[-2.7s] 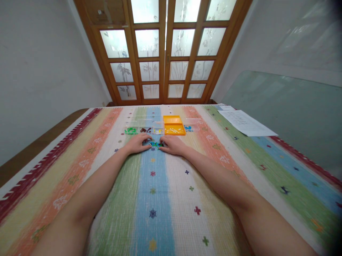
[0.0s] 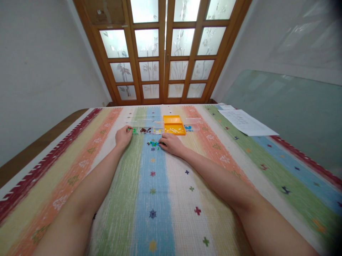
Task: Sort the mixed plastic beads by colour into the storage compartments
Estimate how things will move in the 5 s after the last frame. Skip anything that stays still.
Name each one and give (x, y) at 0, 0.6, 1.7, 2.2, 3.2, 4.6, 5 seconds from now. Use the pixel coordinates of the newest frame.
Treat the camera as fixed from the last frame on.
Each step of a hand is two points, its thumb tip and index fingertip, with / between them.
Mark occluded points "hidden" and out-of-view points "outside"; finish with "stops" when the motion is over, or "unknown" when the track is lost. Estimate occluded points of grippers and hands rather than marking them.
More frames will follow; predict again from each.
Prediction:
dark brown bead: hidden hidden (158, 143) (143, 129) hidden hidden hidden
left hand: (132, 130)/(132, 130) (149, 138)/(150, 137) (157, 146)/(158, 146) (143, 130)/(143, 130) (143, 131)/(144, 130) (147, 134)/(149, 133) (152, 140)/(154, 139)
right hand: (160, 144)/(160, 145) (161, 143)/(160, 143) (163, 139)/(163, 140) (161, 141)/(160, 142) (151, 143)/(149, 142) (162, 131)/(161, 131) (176, 124)/(174, 124)

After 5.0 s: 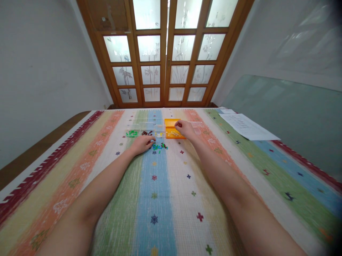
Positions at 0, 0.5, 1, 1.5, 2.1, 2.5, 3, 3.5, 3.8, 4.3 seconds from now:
green bead: hidden hidden hidden (156, 144) (155, 141) (145, 137) (134, 131) stops
blue bead: hidden hidden hidden hidden hidden hidden (165, 137) (187, 129) (192, 129) hidden
left hand: (153, 143)/(155, 142) (154, 147)/(155, 146) (154, 146)/(156, 146) (155, 147)/(157, 146) (156, 143)/(156, 143) (148, 136)/(148, 136) (136, 132)/(136, 132) stops
right hand: (177, 127)/(175, 127) (175, 130)/(173, 131) (171, 132)/(171, 133) (169, 134)/(169, 135) (164, 142)/(161, 143) (161, 146)/(158, 147) (166, 139)/(164, 139) (187, 130)/(186, 130) (194, 128)/(193, 129) (175, 141)/(175, 142)

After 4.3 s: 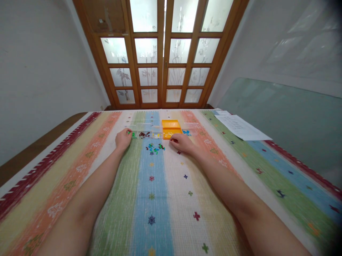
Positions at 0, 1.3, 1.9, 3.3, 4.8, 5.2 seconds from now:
left hand: (131, 133)/(131, 133) (150, 143)/(151, 142) (150, 144)/(152, 143) (149, 142)/(150, 142) (145, 144)/(146, 145) (146, 147)/(147, 147)
right hand: (172, 141)/(172, 143) (189, 129)/(189, 130) (176, 134)/(175, 135) (163, 150)/(161, 150) (164, 145)/(162, 146) (164, 145)/(163, 146)

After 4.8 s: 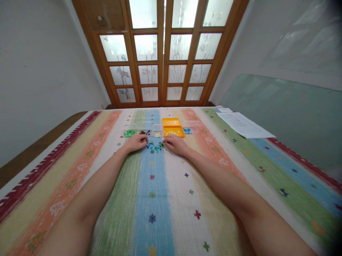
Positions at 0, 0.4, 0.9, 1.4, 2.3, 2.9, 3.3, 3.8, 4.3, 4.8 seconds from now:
dark brown bead: (146, 142) (147, 144) (143, 132) (144, 132) hidden hidden hidden hidden hidden hidden
green bead: hidden hidden hidden hidden hidden hidden hidden (154, 144) (132, 130) (132, 130)
left hand: (145, 143)/(147, 144) (147, 146)/(147, 146) (143, 135)/(143, 135) (144, 134)/(144, 134) (154, 147)/(157, 148) (153, 148)/(157, 148) (153, 145)/(155, 146) (153, 146)/(154, 146) (133, 130)/(133, 131) (133, 130)/(133, 131)
right hand: (165, 143)/(163, 144) (165, 144)/(163, 144) (161, 149)/(160, 148) (160, 149)/(159, 150) (187, 128)/(186, 129) (183, 130)/(181, 130) (177, 133)/(175, 133) (175, 134)/(173, 134) (174, 135)/(172, 135) (173, 136)/(171, 136)

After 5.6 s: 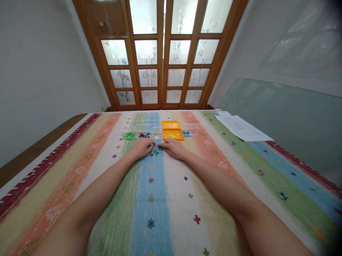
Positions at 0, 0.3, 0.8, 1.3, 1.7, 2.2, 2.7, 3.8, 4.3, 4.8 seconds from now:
dark brown bead: hidden hidden (155, 145) (150, 140) (143, 134) hidden hidden hidden hidden hidden
dark brown bead: hidden hidden hidden hidden hidden hidden (146, 148) (140, 133) hidden hidden
left hand: (154, 146)/(156, 146) (155, 147)/(158, 145) (155, 147)/(157, 147) (151, 142)/(152, 142) (142, 136)/(143, 136) (144, 137)/(144, 137) (146, 152)/(146, 150) (140, 134)/(141, 132) (149, 143)/(150, 142) (149, 147)/(151, 147)

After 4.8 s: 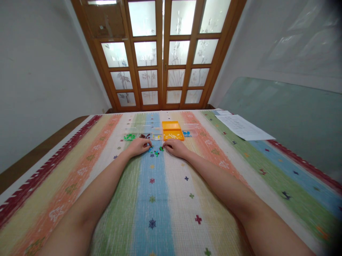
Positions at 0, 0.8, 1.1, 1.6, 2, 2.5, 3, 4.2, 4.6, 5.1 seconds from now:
green bead: (150, 146) (129, 134) (131, 135) hidden hidden hidden hidden hidden hidden hidden
left hand: (150, 147)/(151, 147) (131, 133)/(132, 133) (135, 134)/(135, 133) (152, 145)/(153, 145) (152, 147)/(154, 147) (152, 145)/(153, 144) (149, 140)/(150, 140) (145, 142)/(146, 143) (146, 143)/(147, 144) (142, 137)/(143, 136)

